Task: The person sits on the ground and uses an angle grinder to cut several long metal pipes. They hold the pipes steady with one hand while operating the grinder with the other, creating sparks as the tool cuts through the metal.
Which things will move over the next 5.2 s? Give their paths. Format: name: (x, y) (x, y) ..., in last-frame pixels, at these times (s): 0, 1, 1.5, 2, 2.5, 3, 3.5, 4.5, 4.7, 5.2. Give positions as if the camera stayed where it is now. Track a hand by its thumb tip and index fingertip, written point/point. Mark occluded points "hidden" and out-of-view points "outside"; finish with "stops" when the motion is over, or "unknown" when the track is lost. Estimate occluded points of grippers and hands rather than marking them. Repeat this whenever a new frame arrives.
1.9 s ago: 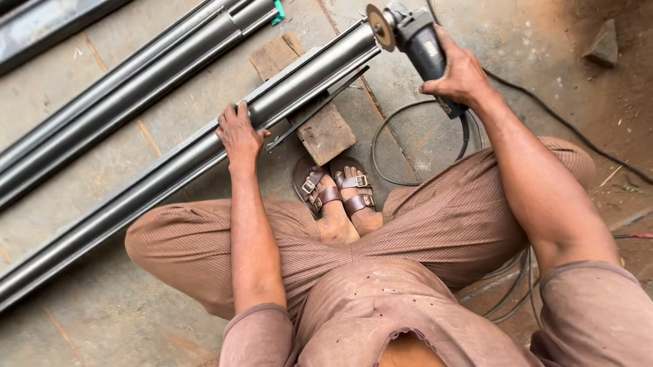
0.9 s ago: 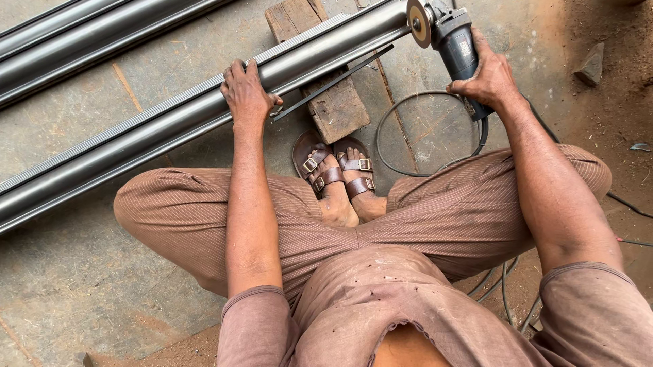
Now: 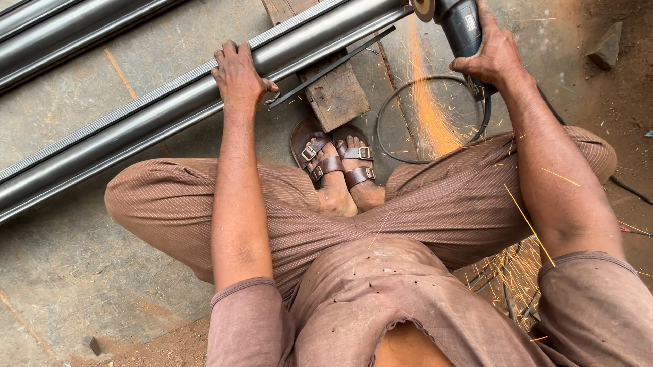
angle grinder: (461, 29) (462, 32) (458, 34) (464, 33) (472, 23) (489, 15) (490, 17) (480, 15) (479, 16) (487, 20)
long curved steel slat: (204, 97) (207, 96) (210, 95) (205, 98) (177, 109) (175, 116) (179, 113) (172, 96) (173, 100) (179, 105)
left hand: (279, 88)/(245, 50) (280, 90)/(246, 52) (280, 89)/(245, 52) (277, 89)/(246, 50) (269, 92)/(253, 39) (270, 106)/(254, 50) (271, 103)/(260, 41) (254, 38)/(248, 22) (258, 58)/(258, 47) (272, 97)/(248, 39)
right hand: (457, 68)/outside (451, 58)/(473, 12) (453, 63)/(472, 19) (458, 71)/(479, 5) (466, 63)/(495, 4) (470, 42)/(506, 7) (475, 50)/outside (469, 56)/outside (468, 55)/outside (469, 51)/outside

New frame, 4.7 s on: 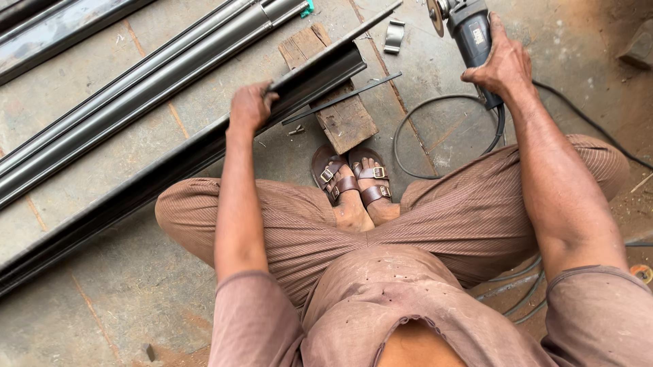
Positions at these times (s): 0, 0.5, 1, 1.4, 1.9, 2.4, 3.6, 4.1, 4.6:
angle grinder: (472, 39) (480, 41) (466, 46) (457, 55) (452, 47) (469, 39) (485, 12) (475, 15) (448, 45)
long curved steel slat: (204, 138) (210, 141) (214, 135) (216, 136) (217, 137) (214, 147) (227, 127) (230, 125) (238, 116)
thin flat metal strip: (342, 98) (342, 98) (342, 98) (342, 98) (342, 98) (342, 97) (336, 73) stops
left hand: (272, 97)/(273, 88) (288, 128)/(265, 83) (288, 122)/(265, 84) (288, 122)/(265, 86) (292, 124)/(270, 89) (324, 108)/(330, 97) (330, 75)/(330, 63) (327, 75)/(330, 63) (324, 75)/(331, 61)
right hand: (467, 75)/(497, 14) (466, 71)/(500, 12) (458, 80)/(480, 20) (457, 93)/(472, 32) (452, 84)/(468, 22) (459, 72)/(490, 13) (465, 33)/outside (455, 46)/outside (439, 79)/(470, 15)

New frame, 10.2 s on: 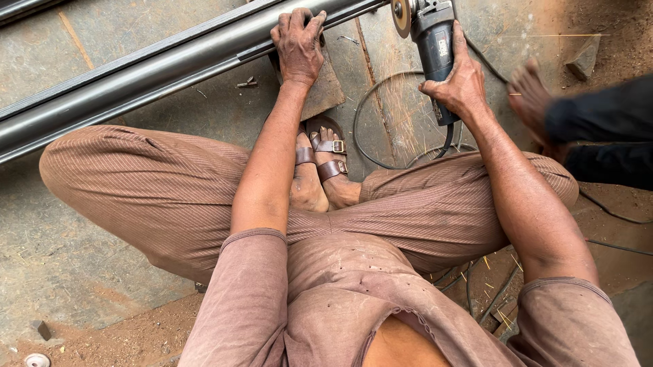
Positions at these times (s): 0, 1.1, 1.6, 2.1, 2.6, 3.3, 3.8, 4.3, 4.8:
long curved steel slat: (199, 58) (179, 59) (187, 56) (193, 56) (190, 64) (185, 67) (188, 66) (193, 61) (194, 58)
thin flat metal strip: (316, 28) (317, 24) (316, 25) (316, 28) (307, 52) (311, 79) stops
left hand: (318, 29)/(324, 15) (317, 26)/(324, 12) (317, 28)/(323, 14) (319, 27)/(323, 15) (309, 48)/(311, 45) (259, 64)/(230, 16) (260, 68)/(237, 20) (261, 62)/(242, 15) (256, 54)/(235, 15)
right hand: (425, 86)/(462, 21) (421, 88)/(457, 22) (429, 80)/(474, 16) (430, 79)/(471, 16) (431, 80)/(472, 17) (426, 87)/(457, 23) (424, 86)/(455, 22) (422, 78)/(453, 13) (423, 77)/(456, 15)

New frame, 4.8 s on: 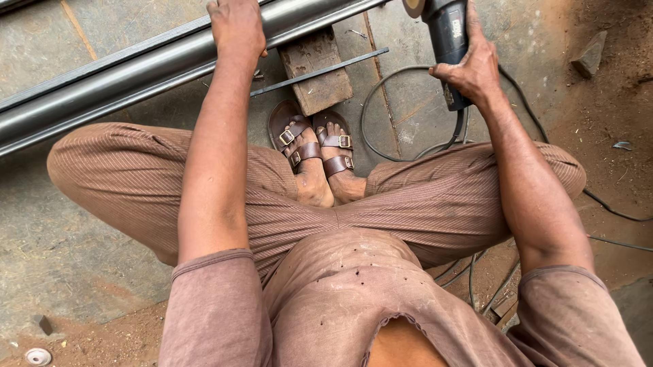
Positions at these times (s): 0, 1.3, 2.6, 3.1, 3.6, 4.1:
angle grinder: (448, 36) (450, 35) (498, 7) (506, 6) (499, 5) (499, 6)
long curved steel slat: (199, 53) (200, 57) (183, 108) (171, 108) stops
thin flat metal strip: (318, 72) (318, 72) hidden (316, 68) (324, 72) (311, 46)
left hand: (263, 48)/(241, 7) (252, 39)/(241, 5) (281, 74)/(291, 64) (301, 87)/(294, 76) (306, 87)/(302, 83) (284, 60)/(283, 52)
right hand: (435, 70)/(473, 4) (441, 71)/outside (468, 48)/outside (475, 40)/outside (470, 41)/outside (468, 43)/outside

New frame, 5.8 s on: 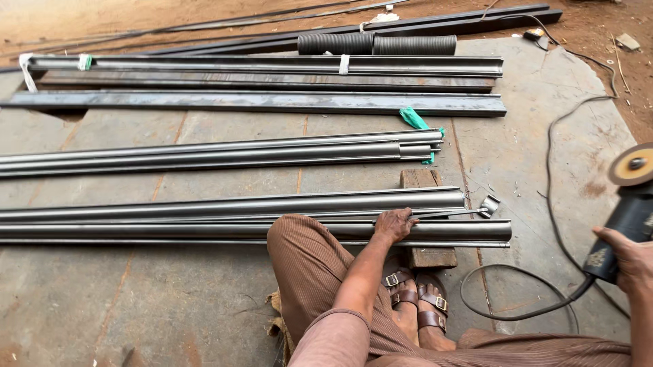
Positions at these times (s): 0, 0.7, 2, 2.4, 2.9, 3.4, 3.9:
angle grinder: (627, 216) outside (548, 255) (544, 254) (540, 251) (538, 250) (534, 251)
left hand: (418, 222)/(408, 218) (425, 215)/(419, 209) (427, 222)/(425, 218) stops
right hand: (584, 222)/(619, 212) (652, 227)/outside (531, 278)/(572, 241) (529, 276)/(567, 238) (528, 276)/(561, 236) (525, 274)/(560, 236) (522, 276)/(555, 236)

